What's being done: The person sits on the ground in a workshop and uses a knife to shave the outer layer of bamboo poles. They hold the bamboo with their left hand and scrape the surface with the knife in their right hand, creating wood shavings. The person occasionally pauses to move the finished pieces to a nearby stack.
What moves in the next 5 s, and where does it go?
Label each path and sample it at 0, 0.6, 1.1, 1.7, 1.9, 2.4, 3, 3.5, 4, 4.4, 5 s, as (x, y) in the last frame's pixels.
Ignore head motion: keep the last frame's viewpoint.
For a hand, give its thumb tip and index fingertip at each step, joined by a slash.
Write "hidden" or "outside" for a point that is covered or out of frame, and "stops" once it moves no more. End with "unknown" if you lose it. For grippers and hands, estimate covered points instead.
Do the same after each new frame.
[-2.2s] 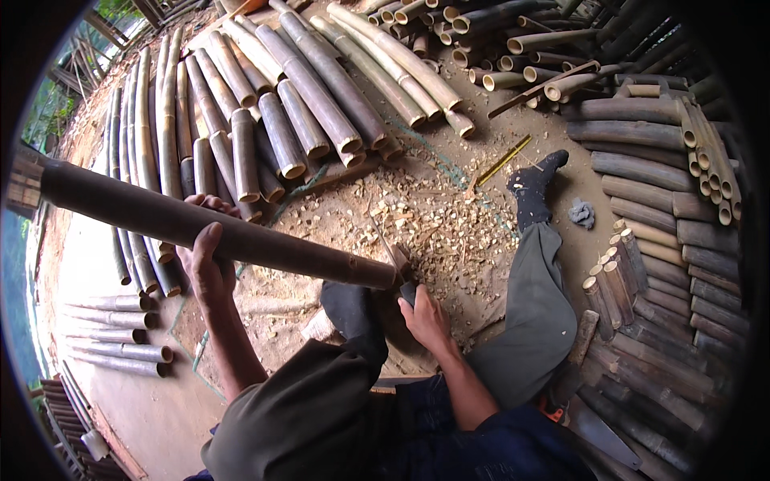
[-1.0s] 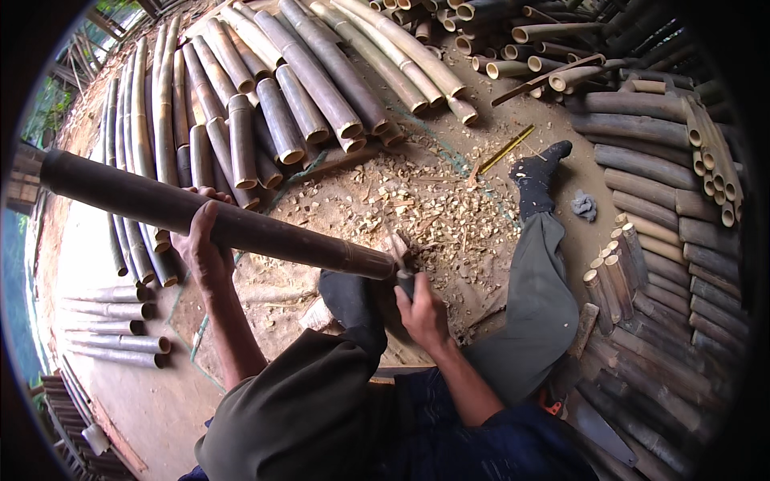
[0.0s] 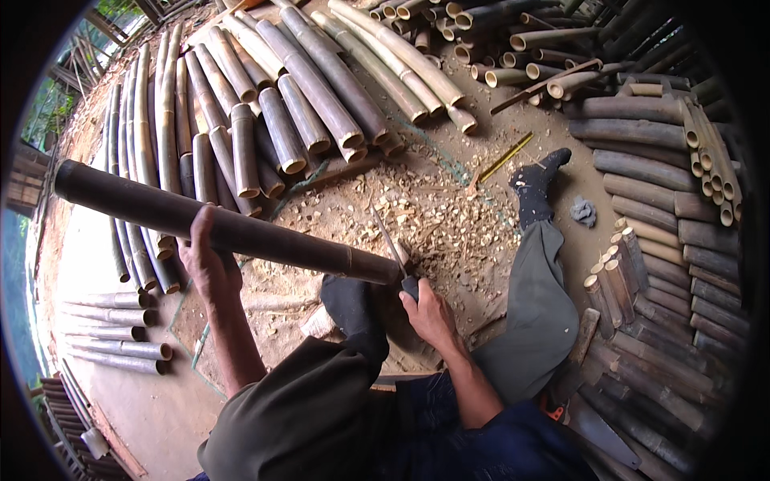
dark brown bamboo pole: (229, 230) (222, 239) (224, 246) (224, 244) (223, 245) (212, 241) (205, 244) (201, 259) (186, 258) (225, 220) (164, 209)
long knife with black handle: (397, 256) (406, 239) (401, 237) (416, 251) (397, 255) (398, 249) (415, 249) (396, 244) (412, 270) (424, 257) (420, 245)
left hand: (206, 207)/(196, 205) (204, 209)/(197, 208) (196, 216)/(191, 218) (204, 223)/(190, 208) (202, 228)/(189, 207) (212, 228)/(190, 204) (194, 236)/(175, 213) (250, 262)/(191, 211) (255, 272)/(203, 223) (246, 227)/(192, 218) (116, 204)/(122, 191)
right hand: (404, 293)/(421, 289) (407, 293)/(423, 289) (405, 290)/(419, 285) (402, 297)/(418, 292) (401, 295)/(416, 289) (401, 294)/(415, 290) (412, 303)/(423, 292) (401, 312)/(417, 298) (412, 302)/(425, 294) (424, 296)/(432, 293) (419, 291)/(428, 285)

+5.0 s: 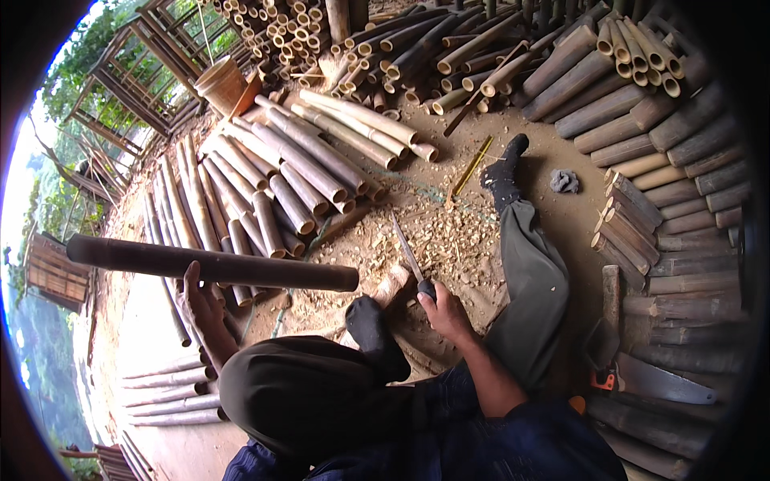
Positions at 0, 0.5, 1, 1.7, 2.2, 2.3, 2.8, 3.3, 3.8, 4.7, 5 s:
dark brown bamboo pole: (214, 267) (246, 277) (245, 284) (250, 283) (248, 289) (248, 285) (258, 299) stops
long knife with black handle: (413, 259) (408, 271) (379, 262) (386, 259) (386, 276) (380, 267) (413, 265) (397, 280) (383, 265) (386, 254) (382, 261)
left hand: (178, 262)/(181, 257) (237, 269)/(227, 260) (250, 279)/(231, 261) (259, 280)/(234, 259) (267, 294)/(239, 265) (264, 295)/(238, 266) (243, 285)/(241, 284) (250, 277)/(243, 281) (249, 286)/(240, 284) stops
right hand: (421, 295)/(433, 290) (419, 306)/(430, 299) (398, 299)/(411, 294) (400, 301)/(415, 295) (402, 302)/(414, 296) (400, 302)/(413, 295) (421, 301)/(430, 298) (409, 303)/(421, 298) (401, 305)/(413, 295) (397, 296)/(409, 288) (398, 298)/(411, 290)

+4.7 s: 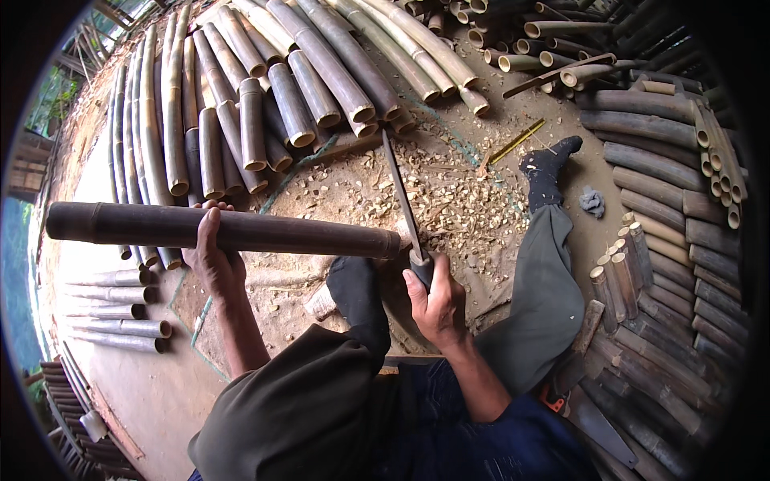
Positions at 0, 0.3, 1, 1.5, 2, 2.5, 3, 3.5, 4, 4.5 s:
long knife with black handle: (407, 214) (396, 218) (396, 228) (403, 230) (403, 225) (408, 218) (408, 214) (412, 209) (413, 231) (395, 234)
left hand: (212, 211)/(201, 204) (216, 216)/(201, 203) (209, 203)/(202, 204) (211, 205)/(207, 198) (193, 209)/(192, 208) (198, 204)/(195, 205) (200, 209)/(196, 203) (193, 205)/(186, 211) (199, 203)/(192, 199) (202, 213)/(189, 196)

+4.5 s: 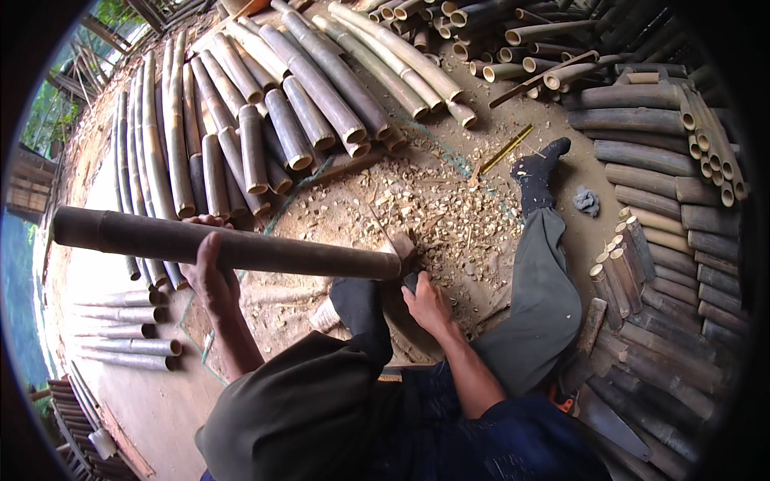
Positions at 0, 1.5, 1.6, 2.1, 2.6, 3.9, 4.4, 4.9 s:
dark brown bamboo pole: (226, 248) (228, 246) (226, 258) (223, 260) (219, 254) (393, 124) (372, 59) (372, 59)
long knife with black handle: (392, 247) (399, 246) (395, 230) (397, 226) (398, 235) (425, 254) stops
left hand: (210, 234)/(197, 219) (213, 235)/(197, 220) (203, 238)/(194, 234) (209, 245)/(195, 226) (216, 247)/(199, 219) (388, 276)/(365, 252) (390, 281)/(371, 256) (382, 269)/(367, 245)
right hand: (403, 284)/(419, 278) (405, 282)/(422, 279) (401, 279)/(418, 272) (405, 281)/(419, 274) (403, 283)/(419, 278) (427, 223)/(439, 209) (439, 164)/(454, 148) (401, 311)/(408, 298)

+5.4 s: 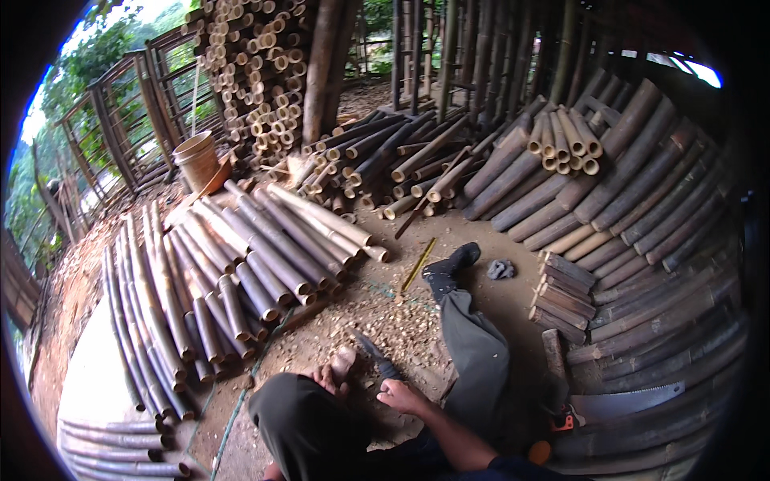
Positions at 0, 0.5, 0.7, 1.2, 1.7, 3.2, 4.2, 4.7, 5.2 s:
pale pinkish bamboo pole: (582, 129) (582, 129) (582, 129) (585, 134) (481, 177) (412, 296) stops
pale yellow bamboo pole: (569, 127) (569, 127) (569, 127) (569, 127) (569, 127) (561, 140) (373, 268) stops
light tan bamboo pole: hidden (562, 135) (562, 135) (562, 135) (562, 135) (562, 135) (562, 135) (569, 133) (518, 126)
left hand: (344, 393)/(327, 373) (340, 387)/(319, 367) (346, 366)/(326, 346) (357, 348)/(338, 329) (344, 385)/(324, 368) (345, 361)/(328, 344) (335, 389)/(320, 375) (356, 342)/(341, 327) (341, 381)/(324, 367)
right hand: (376, 395)/(383, 390) (488, 282)/(493, 281) (543, 218)/(550, 223) (589, 138)/(602, 151) (455, 268)/(458, 260) (581, 195)/(570, 199) (490, 246)/(497, 245) (581, 151)/(582, 171) (518, 246)/(525, 236)

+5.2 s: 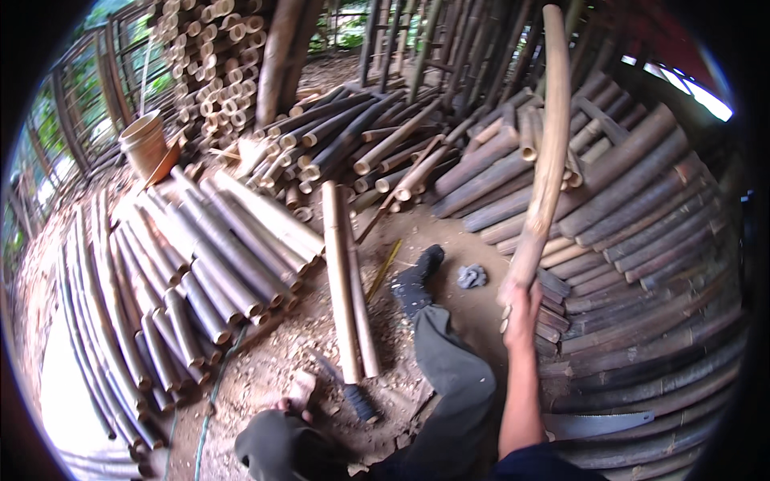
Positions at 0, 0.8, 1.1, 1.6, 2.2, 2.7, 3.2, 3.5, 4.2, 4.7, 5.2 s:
light tan bamboo pole: (551, 162) (355, 277) (371, 287) stops
cream bamboo pole with small hole: (561, 152) (561, 152) (561, 152) (561, 151) (587, 175) (487, 178) (399, 219) (367, 244) (298, 307) (322, 288) (317, 276)
beige bamboo pole: (550, 142) (550, 142) (550, 142) (550, 142) (550, 142) (550, 142) (550, 142) (550, 142) (534, 191) (360, 266) (332, 267)
left hand: (311, 409)/(292, 394) (310, 418)/(291, 404) (311, 400)/(294, 386) (332, 359)/(318, 344) (327, 365)/(315, 351) (344, 280)/(340, 255) (400, 295)/(390, 280) (377, 314)/(368, 297) (325, 328)/(312, 324) (343, 322)/(329, 314) (348, 311)/(305, 295)
right hand: (512, 283)/(518, 267) (370, 360)/(396, 346) (477, 273)/(489, 271) (570, 167)/(562, 183) (566, 245)/(561, 242) (448, 315)/(460, 299) (572, 186)/(553, 201) (569, 170)/(558, 181) (511, 297)/(518, 278) (370, 366)/(393, 350) (356, 362)/(363, 346)

